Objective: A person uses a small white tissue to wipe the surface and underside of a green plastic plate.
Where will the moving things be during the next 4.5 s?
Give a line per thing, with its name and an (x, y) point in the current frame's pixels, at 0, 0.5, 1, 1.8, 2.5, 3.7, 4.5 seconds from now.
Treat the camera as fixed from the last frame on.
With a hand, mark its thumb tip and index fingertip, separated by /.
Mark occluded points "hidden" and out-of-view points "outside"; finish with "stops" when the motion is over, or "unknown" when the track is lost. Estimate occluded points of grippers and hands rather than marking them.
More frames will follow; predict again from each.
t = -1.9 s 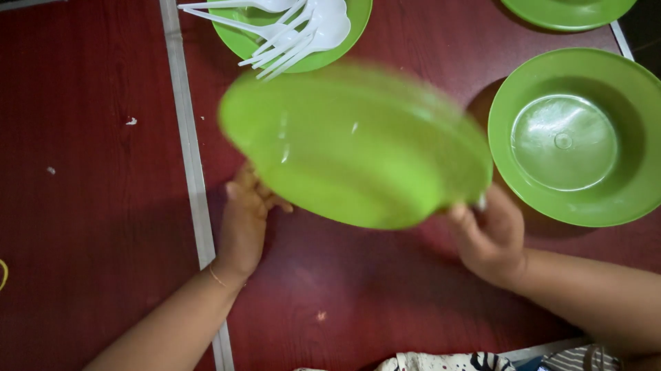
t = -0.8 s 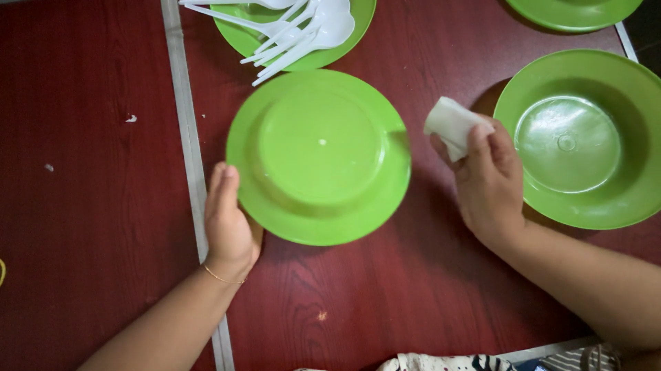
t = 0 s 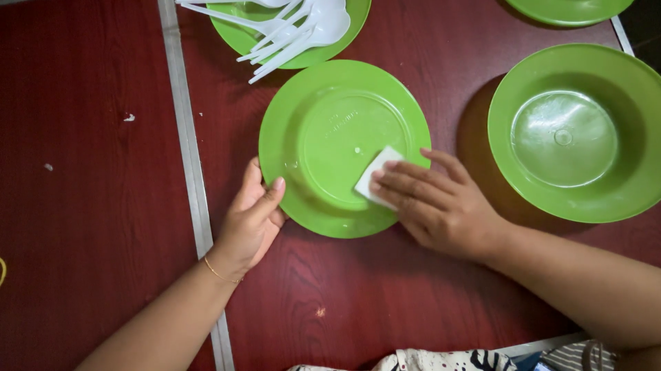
green plastic plate: (345, 148) (347, 149) (349, 151) (341, 155) (338, 156) (340, 162) (340, 165)
folded white tissue: (383, 178) (379, 192) (382, 180) (377, 185) (378, 185) (370, 196) (386, 182)
left hand: (282, 179)/(288, 152) (283, 179)/(289, 152) (285, 179)/(291, 155) (274, 173)/(288, 152) (262, 167)/(279, 149) stops
right hand: (397, 204)/(374, 187) (391, 221)/(365, 197) (383, 225)/(366, 182) (379, 228)/(362, 189) (378, 226)/(362, 188) (376, 246)/(357, 199) (383, 223)/(369, 186)

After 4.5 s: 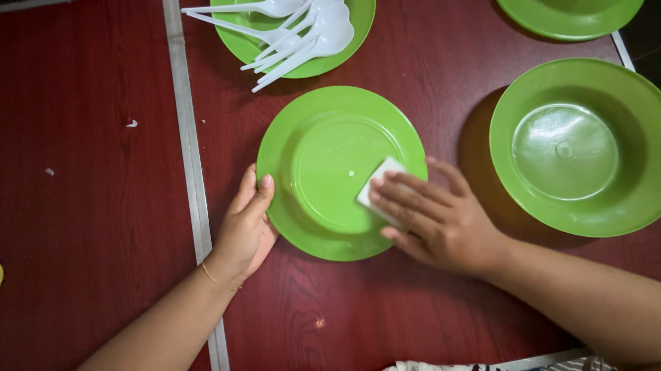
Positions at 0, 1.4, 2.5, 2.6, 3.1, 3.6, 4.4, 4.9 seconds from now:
green plastic plate: (342, 173) (339, 166) (339, 171) (339, 173) (340, 181) (338, 189) (335, 187) (334, 183)
folded white tissue: (387, 191) (380, 186) (387, 180) (388, 180) (370, 203) (374, 195) (368, 209) (377, 189)
left hand: (267, 175)/(284, 154) (270, 179)/(280, 155) (273, 176)/(282, 150) (273, 176)/(283, 152) (273, 180)/(275, 159) (272, 184)/(279, 156) (271, 179)/(281, 156) (267, 178)/(271, 159)
right hand: (384, 232)/(371, 195) (381, 232)/(365, 189) (384, 223)/(371, 184) (384, 221)/(372, 181) (378, 247)/(357, 207) (378, 242)/(359, 197) (378, 251)/(354, 214) (380, 235)/(363, 194)

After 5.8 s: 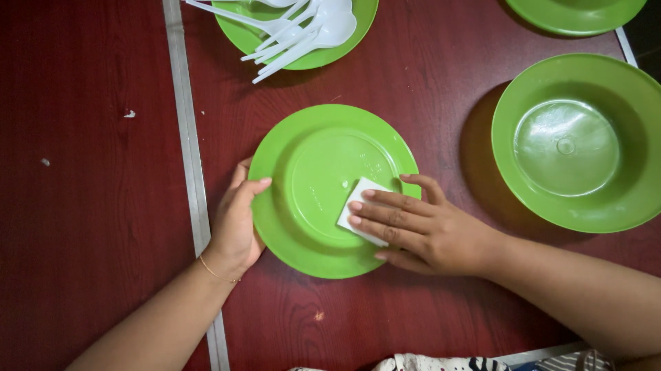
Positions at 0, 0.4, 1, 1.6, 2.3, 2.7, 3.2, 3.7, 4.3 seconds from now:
green plastic plate: (334, 191) (331, 177) (337, 187) (333, 193) (341, 178) (341, 186) (338, 188) (338, 186) (335, 180)
folded white tissue: (367, 211) (381, 181) (378, 186) (385, 177) (381, 183) (372, 201) (379, 185) (388, 171) (386, 178)
left hand: (265, 178)/(271, 154) (261, 167)/(269, 144) (270, 174)/(273, 145) (269, 170)/(278, 159) (275, 173)/(283, 145) (272, 180)/(275, 150) (271, 178)/(276, 147) (272, 178)/(277, 144) (269, 168)/(271, 136)
right hand: (379, 254)/(354, 220) (383, 230)/(366, 186) (381, 235)/(362, 194) (385, 218)/(370, 181) (383, 226)/(366, 186) (381, 243)/(359, 204) (383, 230)/(364, 189) (385, 216)/(371, 176) (386, 219)/(370, 183)

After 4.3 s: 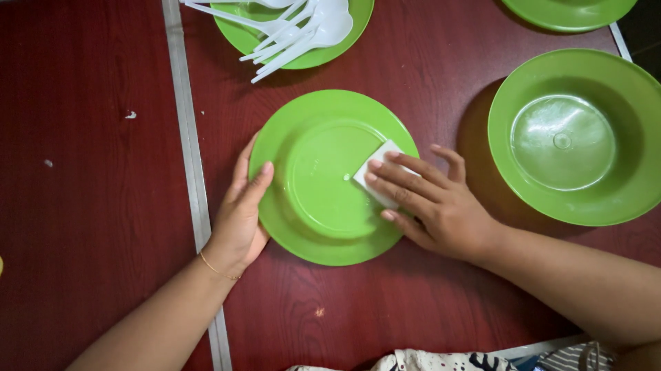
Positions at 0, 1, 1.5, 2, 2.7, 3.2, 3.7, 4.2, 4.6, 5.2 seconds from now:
green plastic plate: (334, 177) (334, 189) (337, 183) (335, 178) (335, 189) (335, 191) (335, 193) (335, 192) (334, 188) (334, 182)
folded white tissue: (384, 174) (374, 189) (379, 178) (372, 189) (371, 197) (380, 176) (366, 203) (364, 208) (379, 175) (385, 168)
left hand: (269, 165)/(270, 134) (268, 174)/(277, 146) (272, 168)/(279, 141) (259, 169)/(270, 142) (258, 162)/(276, 150) unknown
right hand: (385, 216)/(368, 179) (378, 235)/(359, 193) (382, 226)/(365, 184) (379, 236)/(360, 195) (378, 241)/(356, 203) (384, 220)/(366, 177) (379, 250)/(354, 208) (377, 253)/(352, 214) (379, 224)/(365, 177) (382, 219)/(368, 172)

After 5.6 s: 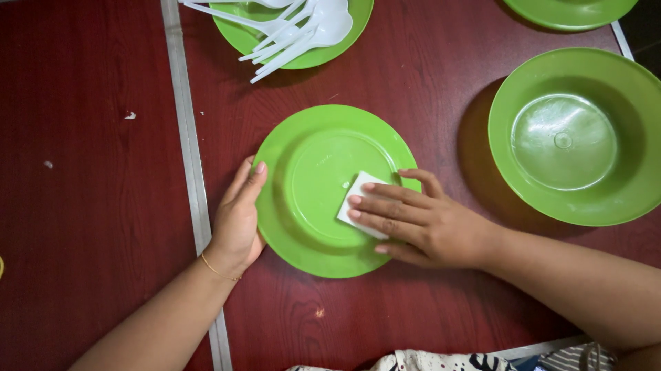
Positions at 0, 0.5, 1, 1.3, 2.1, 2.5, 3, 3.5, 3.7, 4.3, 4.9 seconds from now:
green plastic plate: (336, 191) (336, 187) (336, 183) (337, 187) (336, 187) (337, 191) (337, 193) (336, 194) (331, 198) (336, 174) (324, 177)
folded white tissue: (366, 204) (366, 202) (376, 178) (372, 206) (380, 181) (368, 203) (378, 181) (388, 168) (387, 177) (388, 168) (384, 176)
left hand: (260, 164)/(278, 151) (260, 165)/(278, 152) (261, 165)/(278, 152) (261, 166)/(279, 154) (260, 165)/(277, 153) (261, 166)/(279, 155) (262, 166)/(280, 154) (262, 169)/(280, 155) (261, 179)/(272, 153) (274, 173)/(279, 147) (256, 167)/(265, 148)
right hand: (377, 246)/(353, 209) (378, 250)/(352, 208) (379, 233)/(362, 182) (380, 249)/(358, 215) (383, 223)/(365, 186) (379, 249)/(355, 210) (383, 223)/(364, 186) (386, 209)/(375, 170) (384, 220)/(371, 179) (384, 214)/(373, 168) (383, 221)/(369, 181)

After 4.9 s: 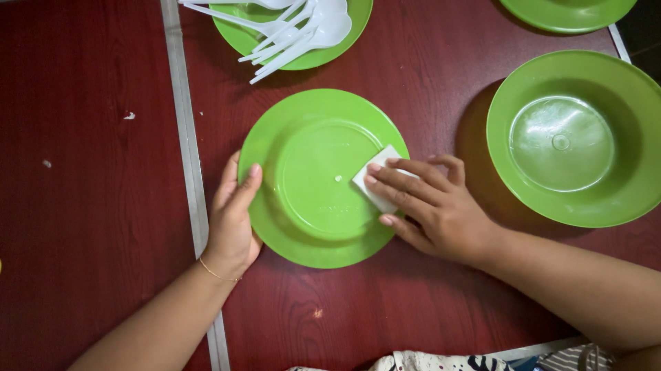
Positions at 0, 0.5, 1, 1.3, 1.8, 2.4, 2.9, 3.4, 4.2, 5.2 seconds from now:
green plastic plate: (324, 178) (328, 189) (329, 193) (326, 192) (328, 189) (329, 197) (328, 194) (325, 182) (328, 189) (324, 188)
folded white tissue: (384, 178) (373, 200) (367, 223) (382, 188) (367, 214) (366, 219) (374, 197) (379, 187) (370, 204) (378, 186)
right hand: (383, 223)/(370, 183) (378, 242)/(359, 204) (380, 264)/(353, 231) (382, 229)/(365, 192) (378, 252)/(353, 220) (379, 257)/(354, 224) (379, 240)/(359, 202) (382, 228)/(365, 193) (378, 244)/(356, 213) (381, 231)/(361, 192)

